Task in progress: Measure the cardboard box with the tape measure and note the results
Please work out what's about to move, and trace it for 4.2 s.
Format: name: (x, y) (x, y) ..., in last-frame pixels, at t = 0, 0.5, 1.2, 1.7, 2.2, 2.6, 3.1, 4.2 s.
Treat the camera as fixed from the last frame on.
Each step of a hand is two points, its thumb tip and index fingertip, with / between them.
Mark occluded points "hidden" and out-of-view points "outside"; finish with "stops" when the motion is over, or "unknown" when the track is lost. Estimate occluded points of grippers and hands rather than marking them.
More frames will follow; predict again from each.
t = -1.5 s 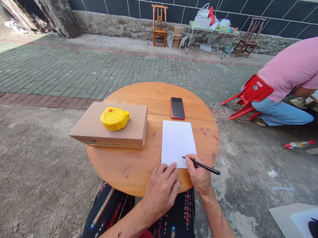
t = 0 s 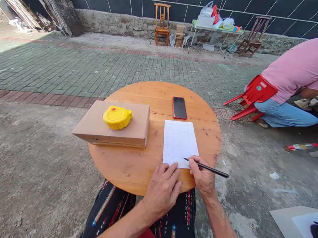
black pen: (207, 167) (208, 170) (188, 160) stops
yellow tape measure: (117, 117) (117, 117) (117, 117) (117, 117) (117, 117) (117, 117) (143, 110) (172, 148)
left hand: (178, 181)/(181, 171) (178, 181)/(181, 173) (175, 182)/(178, 178) (174, 180)/(176, 177) (148, 207)/(156, 198) (108, 190)/(108, 180) (75, 153)/(78, 141) (76, 164)/(76, 150)
right hand: (190, 159)/(188, 161) (197, 158)/(197, 152) (199, 155)/(187, 145) (197, 166)/(190, 156) (204, 167)/(202, 157) (131, 136)/(137, 119) (133, 110)/(143, 105) (185, 147)/(172, 137)

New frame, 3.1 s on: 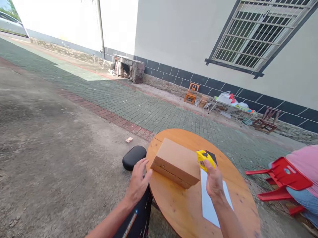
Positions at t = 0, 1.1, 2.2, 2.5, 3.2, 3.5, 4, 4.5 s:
yellow tape measure: (205, 160) (224, 198) (223, 186) (217, 167) (221, 173) (222, 173) (203, 213) (186, 206)
left hand: (149, 171)/(148, 162) (148, 180)/(144, 168) (155, 156)/(149, 163) (160, 150)/(155, 155) (163, 153)/(156, 156) (163, 154)/(157, 157) (180, 149)/(175, 150) (185, 156)/(178, 156)
right hand: (203, 159)/(201, 155) (239, 201)/(223, 189) (224, 187)/(217, 178) (218, 164)/(212, 162) (223, 170)/(214, 168) (223, 170)/(215, 169) (197, 214)/(206, 193) (178, 207)/(192, 188)

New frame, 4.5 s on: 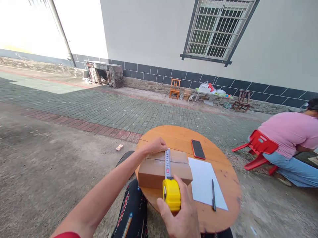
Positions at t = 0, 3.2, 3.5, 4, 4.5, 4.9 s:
yellow tape measure: (171, 194) (176, 194) (170, 179) (174, 190) (172, 184) (182, 177)
left hand: (168, 149)/(161, 151) (164, 135)/(162, 137) (166, 137)/(164, 136) (167, 138)/(161, 141) (167, 137)/(163, 140) (171, 154)/(174, 155)
right hand: (162, 197)/(173, 176) (172, 200)/(178, 180) (167, 179)/(173, 167) unknown

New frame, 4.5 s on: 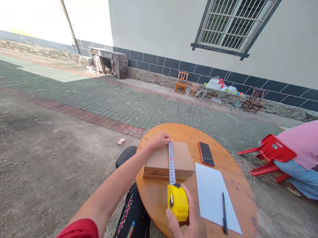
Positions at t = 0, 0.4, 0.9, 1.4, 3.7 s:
black pen: (224, 212) (224, 212) (224, 212) hidden outside
yellow tape measure: (177, 202) (193, 199) (187, 167) (173, 156) (173, 156)
left hand: (173, 140)/(168, 143) (179, 167)/(183, 167) unknown
right hand: (171, 207)/(183, 187) (191, 209)/(198, 188) (188, 178)/(187, 161) (184, 162)/(185, 148) outside

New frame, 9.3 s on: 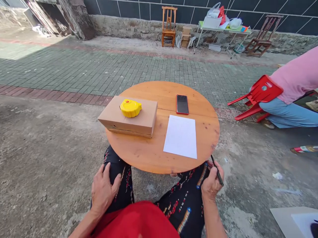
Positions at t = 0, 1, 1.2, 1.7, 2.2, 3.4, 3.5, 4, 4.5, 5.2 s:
black pen: (217, 171) (205, 155) (204, 155) (201, 154) (200, 154) (203, 156) (203, 155) (201, 155) (202, 155) (205, 157)
left hand: (118, 174)/(109, 165) (183, 168)/(188, 159) (184, 166)/(187, 158) stops
right hand: (216, 170)/(215, 164) (192, 148)/(190, 149) (192, 149)/(189, 150) (190, 147)/(188, 149) (190, 147)/(187, 149) (192, 148)/(189, 149) (191, 148)/(189, 149) (191, 147)/(188, 149) (191, 148)/(188, 149) (193, 149)/(190, 150)

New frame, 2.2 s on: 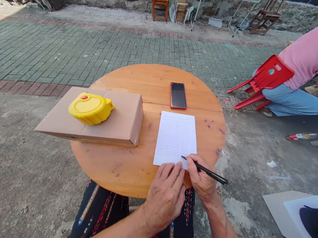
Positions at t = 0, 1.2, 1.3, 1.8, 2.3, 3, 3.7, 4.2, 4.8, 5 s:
black pen: (205, 170) (208, 172) (208, 172) (206, 171) (206, 172) (210, 173) (207, 172) (208, 171) stops
right hand: (190, 159)/(186, 161) (192, 159)/(188, 161) (191, 159)/(187, 160) (190, 159)/(187, 161) (190, 159)/(187, 161) (194, 160)/(190, 161) (192, 159)/(188, 161) (192, 159)/(188, 162) (196, 160)/(192, 162) (195, 159)/(191, 162)

